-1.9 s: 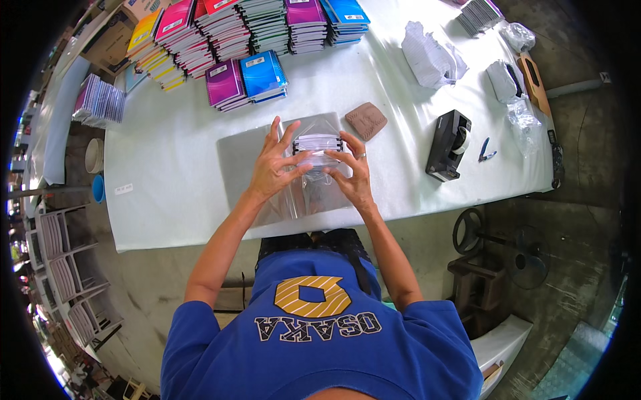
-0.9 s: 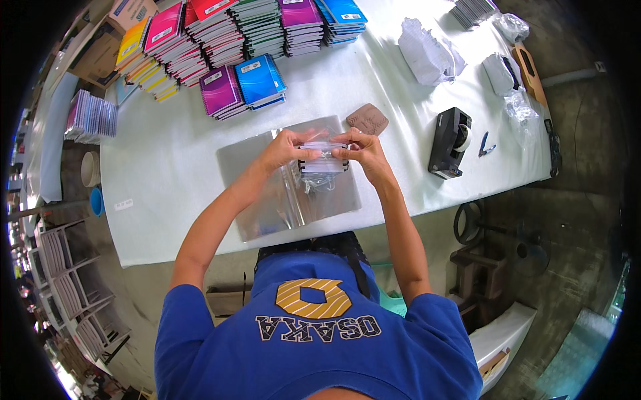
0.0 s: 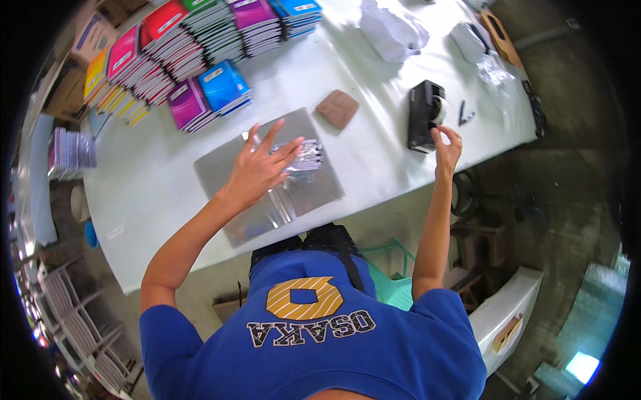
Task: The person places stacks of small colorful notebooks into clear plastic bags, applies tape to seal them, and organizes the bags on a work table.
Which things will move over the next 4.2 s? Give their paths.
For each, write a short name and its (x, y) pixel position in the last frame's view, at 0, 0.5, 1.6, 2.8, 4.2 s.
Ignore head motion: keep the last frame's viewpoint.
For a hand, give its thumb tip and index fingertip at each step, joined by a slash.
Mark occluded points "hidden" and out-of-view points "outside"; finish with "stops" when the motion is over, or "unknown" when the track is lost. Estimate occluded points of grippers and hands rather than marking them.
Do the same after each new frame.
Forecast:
plastic-wrapped notebook bundle with purple cover: (302, 158) (294, 157) (301, 158) (308, 146) (305, 151)
left hand: (283, 178)/(301, 149) (276, 173)/(293, 145) (299, 159)/(302, 130) (283, 132)/(284, 103) (280, 173)/(297, 155)
right hand: (431, 132)/(440, 124) (435, 136)/(431, 133) (298, 170)/(300, 184) (337, 154)/(335, 156) (319, 180)/(317, 154)

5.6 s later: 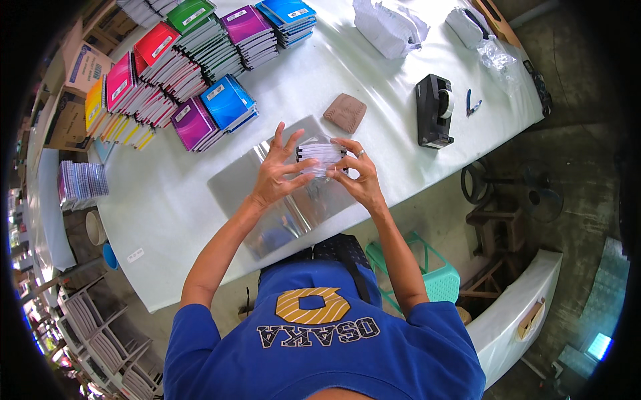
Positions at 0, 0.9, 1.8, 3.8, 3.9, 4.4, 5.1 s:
left hand: (309, 177)/(315, 162) (306, 185)/(314, 162) (314, 172)/(321, 159) (319, 154)/(320, 127) (316, 151)/(318, 126) (312, 162)/(321, 149) (303, 182)/(323, 155)
right hand: (327, 178)/(329, 169) (331, 190)/(327, 165) (326, 168)/(328, 158) (327, 159)/(333, 146) (327, 158)/(332, 144) (331, 160)/(321, 150) (369, 159)/(353, 149)

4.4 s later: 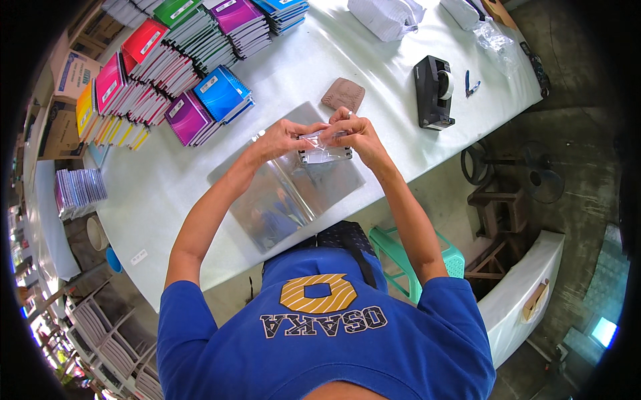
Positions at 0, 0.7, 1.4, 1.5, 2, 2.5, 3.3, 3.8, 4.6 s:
plastic-wrapped notebook bundle with purple cover: (324, 147) (323, 152) (328, 150) (329, 149) (332, 148) (327, 148) (335, 152) (333, 161) (316, 180)
left hand: (314, 148)/(322, 135) (306, 170)/(325, 140) unknown
right hand: (334, 145)/(323, 136) (372, 143)/(355, 133) (452, 133)/(448, 128) (443, 134)/(445, 133) (449, 124)/(447, 133) (346, 149)/(345, 162) (332, 155)/(329, 174) (340, 167)/(342, 180) (334, 170)/(335, 163)

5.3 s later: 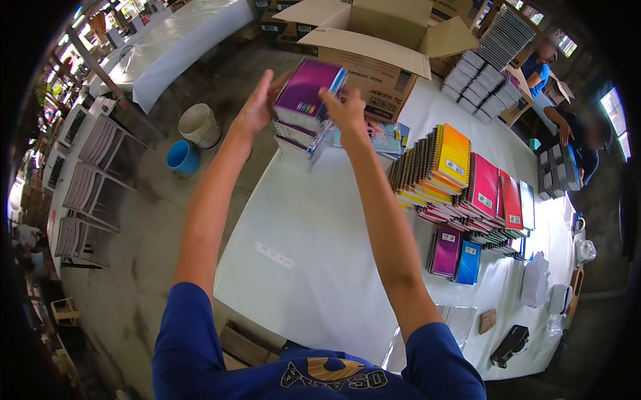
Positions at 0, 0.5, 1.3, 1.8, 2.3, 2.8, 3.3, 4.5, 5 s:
plastic-wrapped notebook bundle with purple cover: (309, 92) (286, 93) stops
stack of assorted colorful spiral notebooks: hidden (441, 242) (478, 260) (411, 257) (406, 269) (367, 274) (368, 284) (401, 276) (436, 249)
blue spiral notebook: (469, 262) (469, 262) (469, 262) (457, 250) (426, 286) (408, 317) (413, 326) (431, 262) (462, 232)
green spiral notebook: (527, 205) (527, 205) (527, 205) (527, 205) (527, 205) (527, 205) (527, 205) (527, 205) (530, 227)
left hand: (263, 79)/(282, 82) (225, 132)/(208, 115) (492, 259)/(493, 260) (429, 257)/(430, 255) (424, 272)/(431, 271) (379, 277)/(379, 270) (377, 274)/(385, 278) (422, 267)/(423, 263) (453, 248)/(450, 236)
right hand: (312, 96)/(334, 95) (444, 288)/(438, 284) (495, 284)/(498, 280) (462, 255)/(467, 254) (449, 260)/(442, 254) (428, 286)/(432, 276) (422, 321)/(419, 325) (479, 260)/(485, 254) (532, 235)/(528, 238)

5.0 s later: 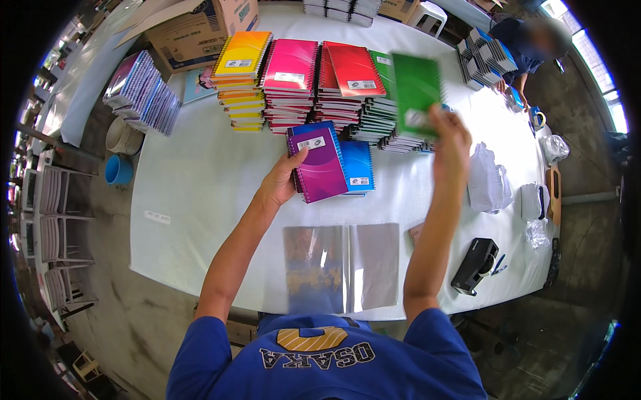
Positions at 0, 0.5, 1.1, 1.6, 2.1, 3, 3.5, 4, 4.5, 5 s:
stack of assorted colorful spiral notebooks: (319, 163) (317, 160) (266, 151) (252, 156) (249, 161) (276, 195) (311, 190) (351, 216) (352, 207) (351, 259)
green spiral notebook: (417, 93) (317, 158) (293, 173) (285, 172) (279, 174) (302, 198) hidden hidden hidden hidden
red spiral notebook: (356, 71) (363, 66) (264, 147) hidden hidden (264, 163) hidden hidden hidden hidden
pink spiral notebook: (290, 65) (290, 65) (297, 60) (248, 155) (246, 160) hidden hidden hidden hidden hidden
yellow spiral notebook: (243, 54) (243, 54) (243, 54) (243, 54) (225, 101) (277, 196) (290, 200) hidden hidden hidden
purple spiral notebook: (312, 157) (312, 157) (312, 157) (312, 157) (312, 157) (312, 161) (312, 187) (372, 229) hidden hidden
blue spiral notebook: (357, 166) (357, 166) (357, 166) (357, 166) (357, 166) (357, 166) (366, 165) (354, 214) (356, 207) hidden
blue spiral notebook: (443, 123) (443, 123) (443, 123) (443, 123) (443, 123) (443, 123) (443, 123) (444, 118) (405, 190) hidden
left hand: (310, 150)/(317, 141) (287, 135)/(311, 138) (250, 144)/(264, 140) (238, 146)/(255, 141) (219, 146)/(250, 136) (250, 180)/(276, 175) (284, 180)/(304, 175) (329, 198)/(351, 197) (329, 199)/(344, 191) (346, 287)/(337, 219)
right hand: (430, 106)/(430, 115) (384, 84)/(373, 73) (302, 88)/(293, 70) (240, 109)/(240, 99) (256, 74)/(239, 76) (318, 189)/(308, 174) (377, 170)/(386, 164) (415, 133)/(414, 127) (410, 189)/(413, 189) (351, 275)/(367, 237)

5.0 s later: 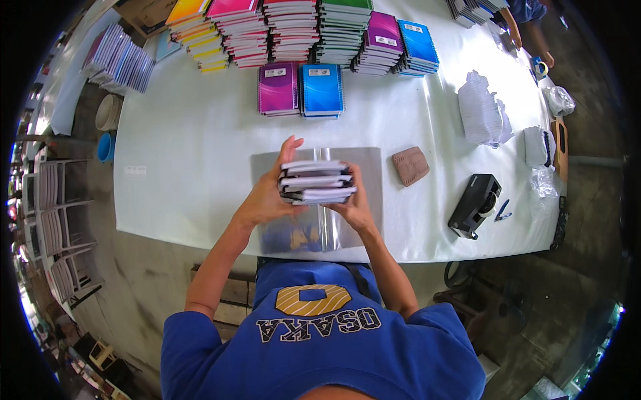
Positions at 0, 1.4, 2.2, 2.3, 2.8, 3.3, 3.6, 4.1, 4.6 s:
clear plastic wrapping sheet: (317, 204) (317, 204) (317, 204) (317, 204) (317, 204) (317, 204) (320, 199) (325, 203) (320, 188)
left hand: (311, 213)/(295, 137) (304, 189)/(291, 150) (301, 187)/(288, 156) (303, 189)/(294, 169) (309, 189)/(305, 180) (306, 189)/(304, 178) (306, 190)/(304, 177) (309, 192)/(295, 169) (318, 191)/(294, 165)
right hand: (321, 203)/(336, 160) (318, 194)/(334, 156) (320, 191)/(329, 164) (321, 193)/(325, 179) (331, 190)/(338, 193) (380, 198)/(392, 199) (381, 204)/(391, 203) (386, 206)/(388, 205) (313, 229)/(313, 225)

